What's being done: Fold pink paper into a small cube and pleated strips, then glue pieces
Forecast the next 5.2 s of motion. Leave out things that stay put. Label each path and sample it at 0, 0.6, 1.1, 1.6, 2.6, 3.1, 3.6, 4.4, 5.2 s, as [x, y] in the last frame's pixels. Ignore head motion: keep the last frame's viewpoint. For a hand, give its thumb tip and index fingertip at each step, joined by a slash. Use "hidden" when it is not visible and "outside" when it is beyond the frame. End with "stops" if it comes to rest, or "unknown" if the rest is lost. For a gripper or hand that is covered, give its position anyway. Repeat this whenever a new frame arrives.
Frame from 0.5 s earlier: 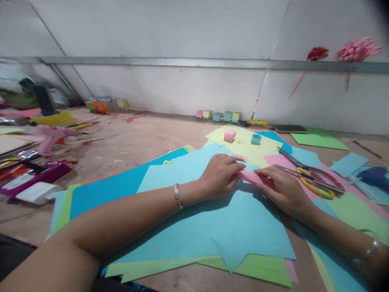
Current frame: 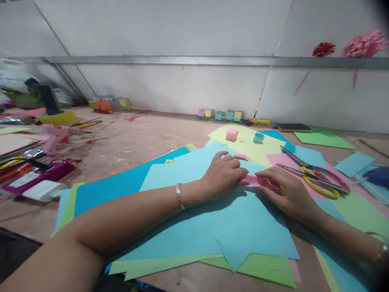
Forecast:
pink paper strip: [252, 181] [254, 178] [261, 179] [264, 179] [267, 175] [264, 173] [265, 173] [260, 183] [252, 189]
left hand: [250, 183]/[244, 176] [254, 185]/[245, 175] [253, 181]/[244, 184] [253, 180]/[247, 186] [252, 175]/[249, 183] [247, 167]/[246, 177] [248, 168]/[246, 178] [248, 178]/[251, 181] [240, 181]/[244, 180]
right hand: [260, 185]/[256, 178] [259, 184]/[257, 173] [267, 179]/[261, 178] [265, 178]/[263, 172] [276, 172]/[269, 161] [275, 172]/[269, 163] [274, 172]/[270, 162] [268, 180]/[265, 180] [263, 186]/[262, 188]

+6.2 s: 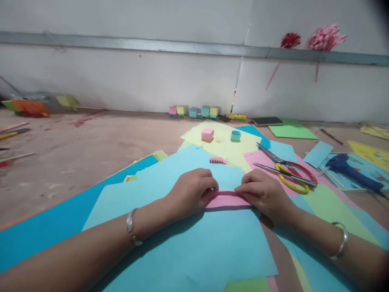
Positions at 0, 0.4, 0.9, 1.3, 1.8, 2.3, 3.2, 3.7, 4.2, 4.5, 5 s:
left hand: [213, 190]/[216, 194] [213, 191]/[212, 198] [213, 191]/[212, 199] [213, 195]/[208, 202] [212, 195]/[209, 203] [212, 194]/[208, 204] [207, 193]/[201, 204] [201, 193]/[200, 202] [200, 197]/[198, 208] [209, 208]/[207, 211] [217, 229]/[223, 195]
right hand: [239, 189]/[234, 193] [242, 185]/[234, 189] [242, 187]/[235, 193] [242, 189]/[238, 194] [246, 182]/[243, 191] [244, 186]/[244, 195] [247, 191]/[247, 199] [247, 193]/[249, 202] [247, 192]/[247, 199] [253, 196]/[246, 201] [249, 207]/[232, 190]

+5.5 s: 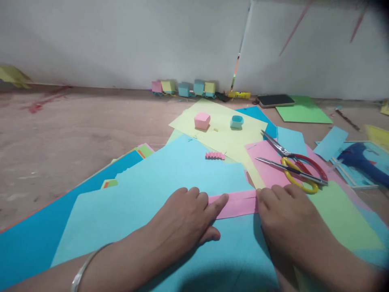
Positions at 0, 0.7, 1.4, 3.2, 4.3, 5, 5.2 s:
pink paper strip: [230, 205] [225, 206] [214, 207] [225, 204] [227, 203] [219, 213] [220, 211]
left hand: [213, 236]/[222, 199] [213, 242]/[214, 198] [204, 248]/[194, 202] [172, 227]/[180, 214] [213, 207]/[204, 219] [203, 200]/[204, 206] [206, 199]/[202, 205]
right hand: [271, 204]/[265, 209] [248, 209]/[237, 197] [242, 212]/[222, 193] [258, 210]/[247, 195] [235, 252]/[247, 272] [238, 203]/[234, 211] [240, 201]/[237, 212]

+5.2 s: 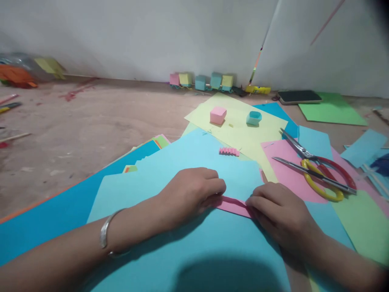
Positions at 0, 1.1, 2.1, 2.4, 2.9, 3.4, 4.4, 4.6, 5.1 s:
pink paper strip: [233, 207] [232, 206] [241, 205] [240, 205] [222, 204] [228, 205] [236, 209] [237, 209] [241, 209]
left hand: [219, 194]/[215, 199] [213, 198]/[209, 210] [228, 228]/[227, 203] [228, 230]/[223, 209] [186, 213]/[186, 222] [210, 195]/[205, 201] [215, 215]/[216, 221] [216, 210]/[216, 220] [229, 202]/[220, 211]
right hand: [255, 199]/[251, 210] [261, 213]/[256, 227] [263, 220]/[249, 205] [270, 219]/[253, 200] [255, 221]/[242, 204] [257, 216]/[243, 201] [259, 219]/[249, 217] [257, 217]/[246, 209] [259, 210]/[253, 217]

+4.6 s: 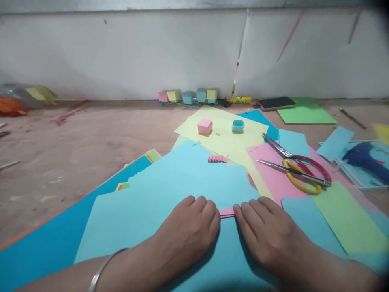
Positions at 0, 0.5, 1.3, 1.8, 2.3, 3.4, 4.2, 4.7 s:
pink paper strip: [227, 213] [229, 212] [226, 199] [223, 188] [222, 178] [232, 185] [232, 202] [245, 191]
left hand: [207, 216]/[208, 226] [217, 207]/[211, 217] [222, 192]/[225, 193] [209, 167]/[208, 172] [243, 194]/[239, 202] [246, 188]/[240, 190] [239, 177]/[233, 190] [242, 182]/[236, 181]
right hand: [244, 218]/[235, 211] [244, 211]/[241, 219] [239, 206]/[235, 214] [237, 199]/[247, 218] [236, 208]/[248, 220] [252, 205]/[242, 208] [239, 247]/[238, 241] [259, 215]/[245, 213]

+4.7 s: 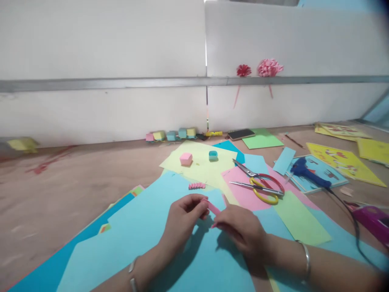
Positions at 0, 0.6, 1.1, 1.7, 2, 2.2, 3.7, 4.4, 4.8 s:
pink paper strip: [212, 208] [217, 213] [217, 209] [198, 205] [175, 203] [186, 198] [191, 182] [199, 193] [170, 178]
left hand: [210, 201]/[208, 202] [217, 215]/[220, 213] [208, 207]/[209, 206] [180, 203]/[179, 198] [150, 203]/[151, 198] [169, 197]/[172, 194] [179, 187]/[179, 190] [189, 198]/[202, 204] [176, 172]/[177, 190]
right hand: [221, 225]/[213, 226] [222, 212]/[220, 217] [219, 216]/[221, 209] [213, 223]/[223, 223] [190, 227]/[203, 223] [201, 202]/[206, 208] [201, 176]/[205, 179] [199, 198]/[199, 195] [248, 184]/[246, 181]

